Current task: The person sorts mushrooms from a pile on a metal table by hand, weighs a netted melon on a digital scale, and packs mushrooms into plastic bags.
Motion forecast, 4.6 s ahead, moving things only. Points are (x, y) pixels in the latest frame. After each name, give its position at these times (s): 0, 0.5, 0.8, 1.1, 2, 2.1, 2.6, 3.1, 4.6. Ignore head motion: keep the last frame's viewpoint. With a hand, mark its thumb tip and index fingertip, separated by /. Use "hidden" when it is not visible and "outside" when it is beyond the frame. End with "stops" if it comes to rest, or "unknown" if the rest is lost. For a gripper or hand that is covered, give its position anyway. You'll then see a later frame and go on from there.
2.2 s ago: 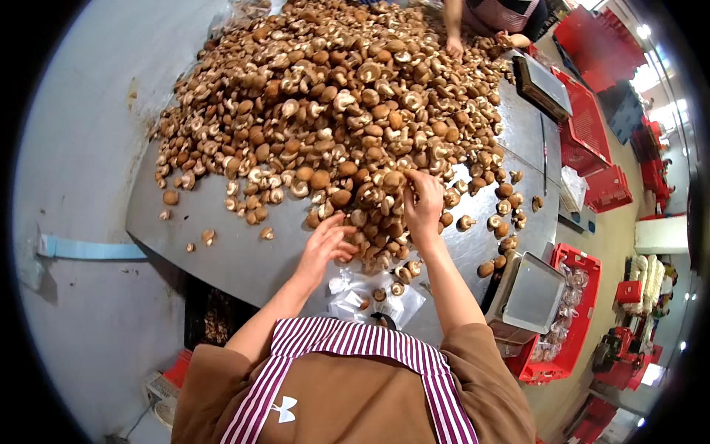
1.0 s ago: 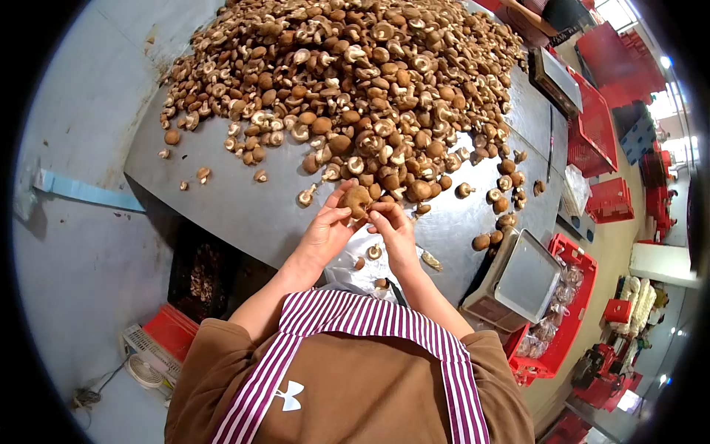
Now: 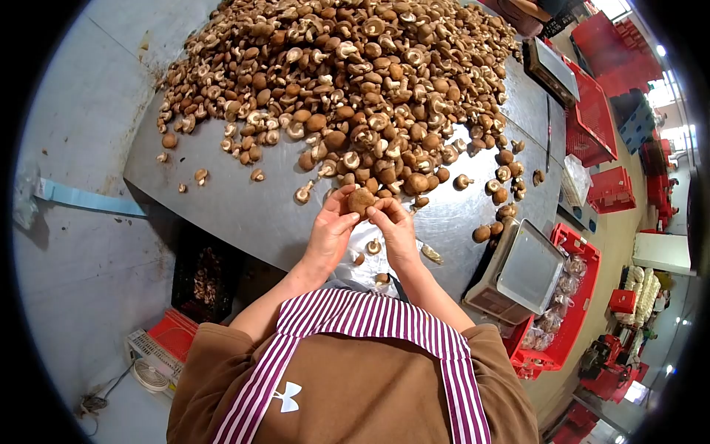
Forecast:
right hand: (370, 210)/(372, 209) (371, 209)/(373, 206) (375, 206)/(375, 206) (380, 206)/(378, 204) (369, 215)/(368, 217) (367, 217)/(367, 218) (367, 216)/(366, 218) (369, 217)/(369, 217) (386, 222)/(382, 221)

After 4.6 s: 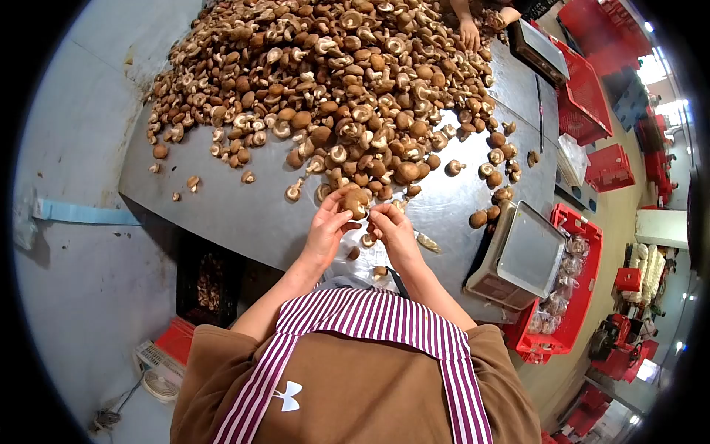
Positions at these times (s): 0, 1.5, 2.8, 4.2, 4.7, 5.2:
left hand: (348, 212)/(350, 189) (348, 218)/(363, 221) (328, 183)/(320, 151) (177, 89)/(179, 92) (287, 87)/(279, 67) (184, 80)/(179, 76)
right hand: (374, 212)/(371, 212) (360, 247)/(361, 239) (330, 152)/(320, 131) (274, 110)/(270, 104) (297, 117)/(292, 108) (313, 118)/(313, 109)

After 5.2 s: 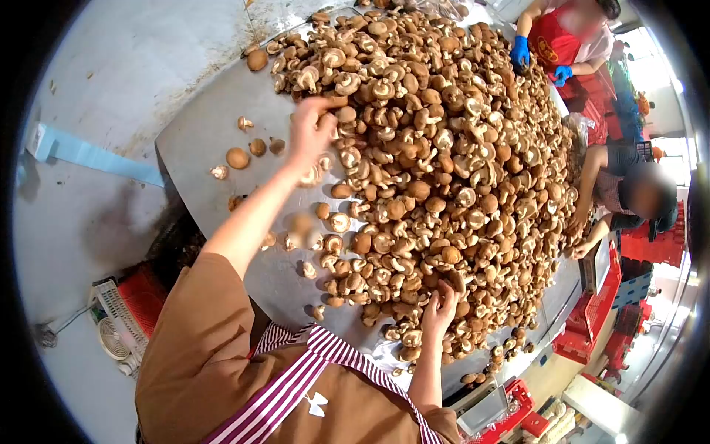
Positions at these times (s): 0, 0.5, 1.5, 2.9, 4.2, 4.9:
left hand: (335, 118)/(330, 104) (370, 112)/(346, 102) (463, 287)/(500, 275) (182, 212)/(164, 198) (292, 227)/(285, 214) (299, 241)/(286, 213)
right hand: (439, 294)/(444, 284) (435, 291)/(440, 284) (431, 314)/(449, 303) (427, 317)/(433, 308) (417, 331)/(422, 321) (339, 336)/(340, 325)

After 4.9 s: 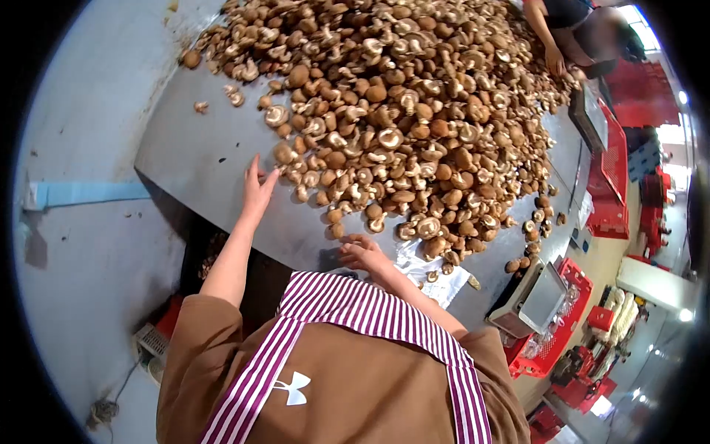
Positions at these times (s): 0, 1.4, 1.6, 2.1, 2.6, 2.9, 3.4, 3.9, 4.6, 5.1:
left hand: (276, 171)/(257, 154) (383, 79)/(382, 64) (391, 83)/(399, 66) (399, 114)/(395, 97) (338, 170)/(325, 170) (196, 238)/(188, 243) (257, 144)/(253, 133) (273, 135)/(271, 118) (273, 103)/(258, 89) (366, 110)/(351, 109)
right hand: (347, 245)/(348, 238) (478, 186)/(476, 183) (459, 196)/(463, 189) (433, 189)/(433, 178) (408, 206)/(404, 196) (393, 229)/(388, 222) (340, 218)/(334, 215) (354, 212)/(348, 209) (339, 195)/(334, 192) (358, 156)/(345, 160)

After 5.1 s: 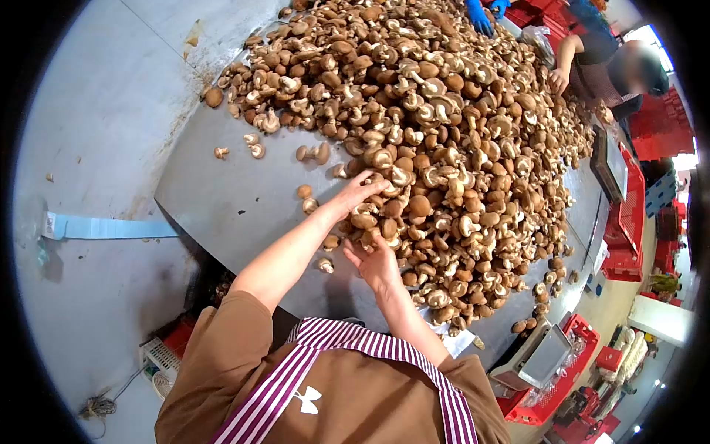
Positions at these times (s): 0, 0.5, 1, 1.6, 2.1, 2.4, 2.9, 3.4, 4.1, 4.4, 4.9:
large brown mushroom with pale stem: hidden hidden (427, 243) (427, 243) (427, 243) (427, 243) (310, 255) (338, 252) stops
left hand: (386, 185)/(372, 174) (501, 231)/(494, 175) (302, 200)/(293, 189) (372, 252)/(374, 231) (352, 175)/(352, 169) (352, 184)/(341, 177) (297, 245)/(295, 246) (321, 254)/(322, 253) (325, 276)/(329, 278) (325, 276)/(327, 277) (312, 287)/(315, 288)
right hand: (375, 231)/(362, 230) (492, 241)/(479, 231) (460, 300)/(462, 288) (415, 320)/(416, 307) (395, 314)/(392, 304) (345, 310)/(344, 298) (399, 256)/(410, 236) (416, 296)/(421, 285) (402, 386)/(403, 378) (428, 414)/(416, 438) (464, 416)/(460, 442)

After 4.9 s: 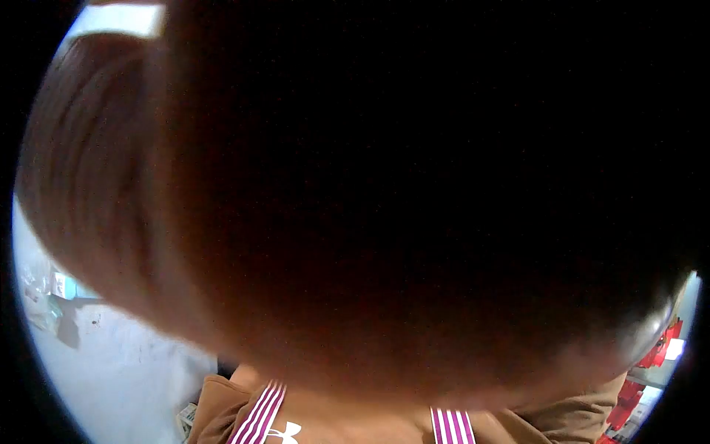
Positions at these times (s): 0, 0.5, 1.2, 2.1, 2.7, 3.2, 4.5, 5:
netted green melon in plastic bag: hidden hidden hidden (671, 279) (671, 279) (671, 279) (617, 233) (620, 247)
left hand: (297, 274)/(301, 276) (295, 267)/(298, 268) (215, 292)/(212, 287) (256, 285)/(254, 275) (328, 302)/(323, 291) (347, 306)/(342, 294) (364, 296)/(361, 288) (431, 286)/(428, 277)
right hand: (357, 197)/(303, 158) (386, 127)/(347, 79) (394, 261)/(394, 240) (428, 298)/(429, 283) (487, 314)/(486, 303) (547, 291)/(546, 282) (609, 231)/(605, 224) (609, 241)/(598, 230)

